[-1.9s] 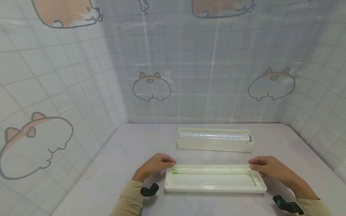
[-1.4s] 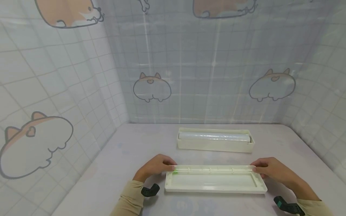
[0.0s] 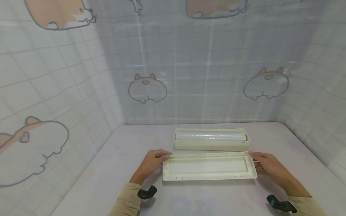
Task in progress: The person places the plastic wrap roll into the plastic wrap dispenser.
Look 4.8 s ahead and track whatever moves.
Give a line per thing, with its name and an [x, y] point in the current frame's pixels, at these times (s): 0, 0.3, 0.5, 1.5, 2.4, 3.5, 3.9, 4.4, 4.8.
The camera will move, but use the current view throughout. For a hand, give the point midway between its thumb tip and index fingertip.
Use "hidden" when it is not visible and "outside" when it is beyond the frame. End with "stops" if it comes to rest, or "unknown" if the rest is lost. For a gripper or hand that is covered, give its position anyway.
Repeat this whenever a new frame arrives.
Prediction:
white plastic wrap dispenser lid: [209, 166] [209, 165] [209, 164] [210, 152] [210, 144] [212, 136] [213, 133] stops
left hand: [165, 157] [164, 154] [164, 154] [164, 147] [162, 142] [168, 135] [171, 134] stops
right hand: [246, 155] [247, 155] [246, 154] [249, 147] [251, 143] [250, 134] [249, 135] [246, 135] [246, 135]

